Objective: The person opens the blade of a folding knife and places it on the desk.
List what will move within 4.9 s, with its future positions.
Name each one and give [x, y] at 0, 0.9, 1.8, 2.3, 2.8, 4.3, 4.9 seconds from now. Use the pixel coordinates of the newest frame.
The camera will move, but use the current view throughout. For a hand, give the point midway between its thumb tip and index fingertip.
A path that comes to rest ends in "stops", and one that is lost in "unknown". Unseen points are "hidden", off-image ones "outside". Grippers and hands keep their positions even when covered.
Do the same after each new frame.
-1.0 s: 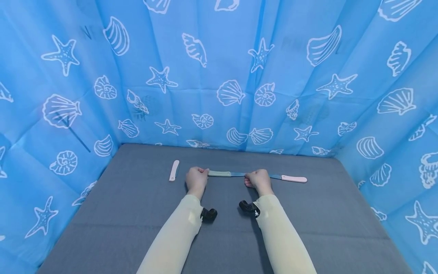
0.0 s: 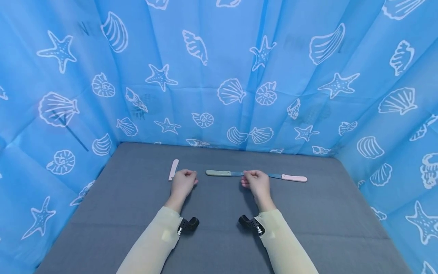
pink folding knife: [173, 169] [173, 169] [175, 171] [177, 173] [183, 173] [183, 178] [179, 177]
left hand: [200, 172] [176, 168] [176, 175] [181, 175] [186, 175] [186, 169] [176, 165]
right hand: [249, 173] [233, 171] [209, 174] [199, 172] [193, 170] [192, 172] [199, 169]

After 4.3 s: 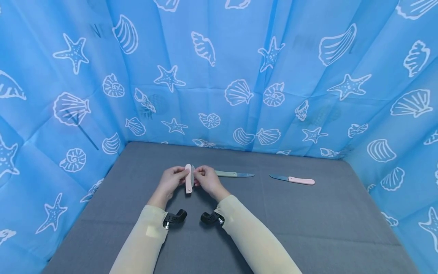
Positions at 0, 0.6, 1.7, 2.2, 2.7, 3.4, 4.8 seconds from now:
pink folding knife: [189, 178] [185, 177] [185, 177] [186, 177] [186, 173] [185, 168] [184, 168]
left hand: [192, 169] [182, 164] [179, 167] [179, 168] [176, 166] [172, 166] [171, 166]
right hand: [198, 172] [205, 169] [209, 167] stops

